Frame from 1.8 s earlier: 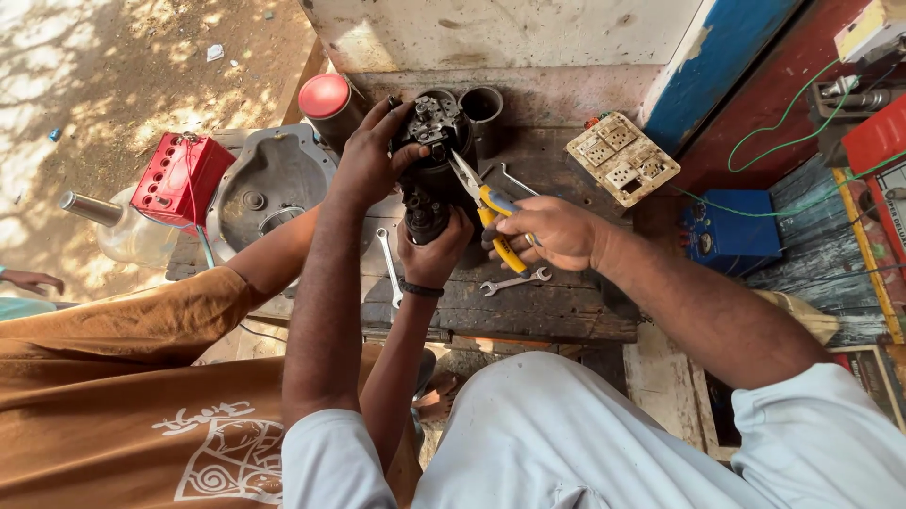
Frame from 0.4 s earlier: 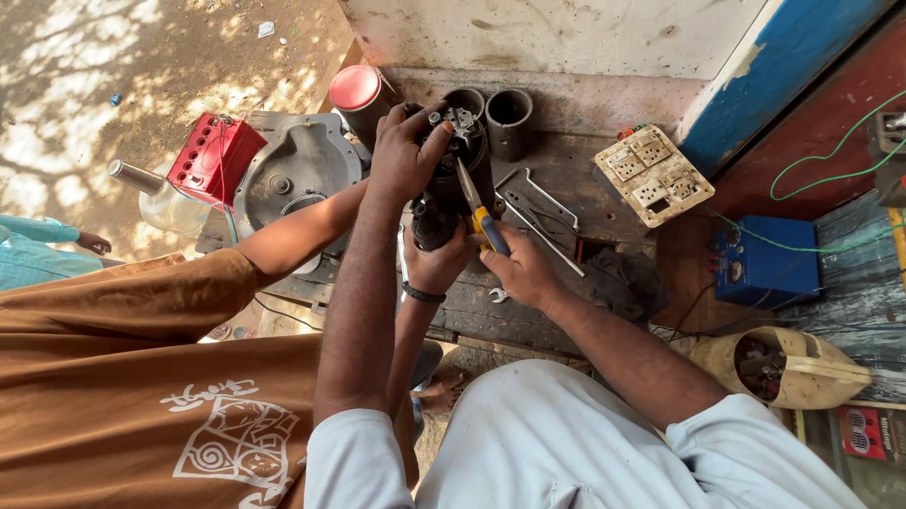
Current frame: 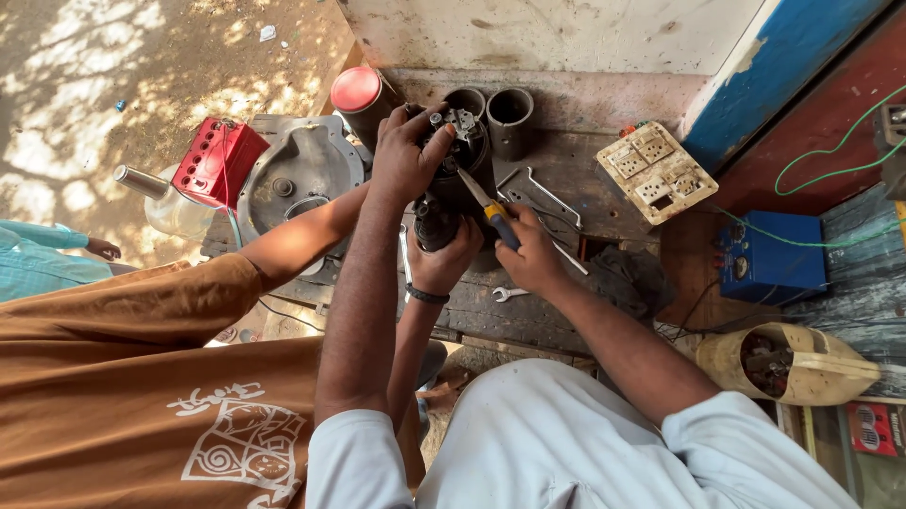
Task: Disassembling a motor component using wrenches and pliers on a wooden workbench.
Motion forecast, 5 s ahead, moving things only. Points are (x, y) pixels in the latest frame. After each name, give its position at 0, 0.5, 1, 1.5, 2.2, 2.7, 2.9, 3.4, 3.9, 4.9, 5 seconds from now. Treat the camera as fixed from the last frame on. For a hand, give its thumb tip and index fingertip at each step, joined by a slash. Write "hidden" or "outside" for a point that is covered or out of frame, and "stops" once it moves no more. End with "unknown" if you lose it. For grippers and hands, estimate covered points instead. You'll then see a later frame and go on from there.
yellow-handled long-nose pliers: (491, 209) (485, 222) (487, 222) (491, 220) (490, 222) (487, 218) (486, 220) (484, 219) (486, 218) (502, 226) (498, 229)
left hand: (452, 134)/(442, 109) (451, 133)/(442, 107) (456, 137)/(444, 110) (456, 138)/(444, 110) (450, 141)/(439, 114) (448, 143)/(437, 116) (446, 139)/(432, 113) (445, 138)/(434, 111) (444, 137)/(429, 112) (435, 184)/(428, 105) (439, 187)/(430, 104)
right hand: (499, 248)/(498, 230) (493, 263)/(476, 253) (495, 257)/(486, 237) (499, 257)/(487, 237) (500, 255)/(490, 234) (496, 256)/(491, 234) (495, 253)/(488, 231) (490, 254)/(484, 230) (497, 259)/(488, 235) (512, 263)/(502, 252) (512, 260)/(493, 251)

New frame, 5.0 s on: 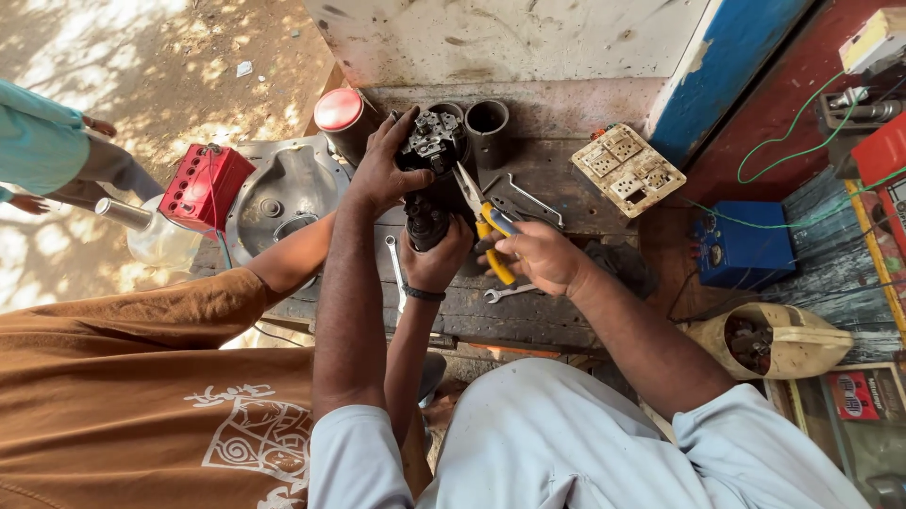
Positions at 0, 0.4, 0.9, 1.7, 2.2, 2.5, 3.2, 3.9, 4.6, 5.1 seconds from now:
yellow-handled long-nose pliers: (487, 216) (484, 217) (484, 215) (472, 212) (473, 217) (469, 220) (476, 222) (474, 199) (476, 201) (482, 205)
left hand: (428, 181)/(414, 104) (436, 172)/(415, 107) (433, 172)/(414, 105) (450, 174)/(415, 96) (439, 166)/(418, 104) (431, 169)/(411, 107) (419, 157)/(407, 106) (430, 132)/(411, 100) (430, 132)/(410, 101) (428, 139)/(408, 110)
right hand: (503, 244)/(484, 238) (495, 249)/(479, 242) (496, 242)/(478, 239) (492, 221)/(471, 237) (492, 223)/(483, 244) (491, 227)/(484, 247) (497, 237)/(467, 249) (482, 234)/(475, 227) (483, 229)/(481, 210) (488, 236)/(488, 211)

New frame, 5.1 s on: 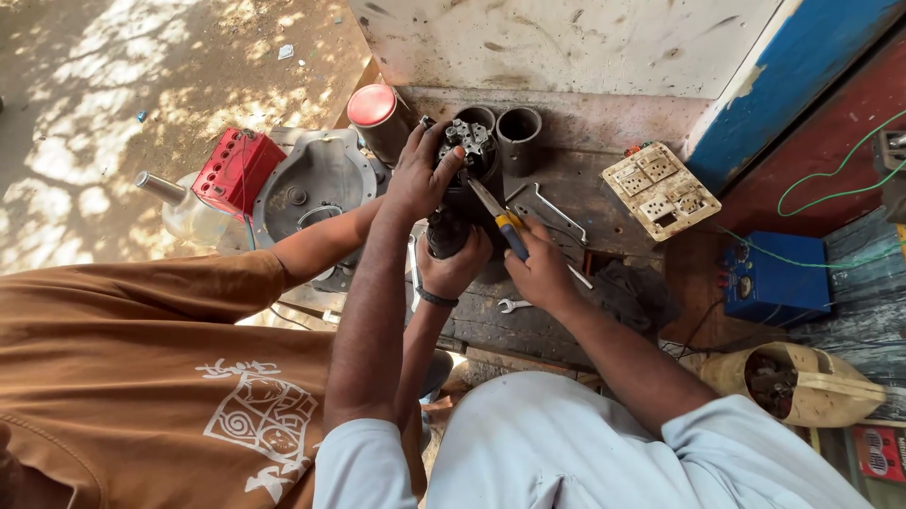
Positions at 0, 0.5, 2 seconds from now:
left hand: (458, 152)/(441, 122) (459, 153)/(443, 120) (461, 176)/(438, 131)

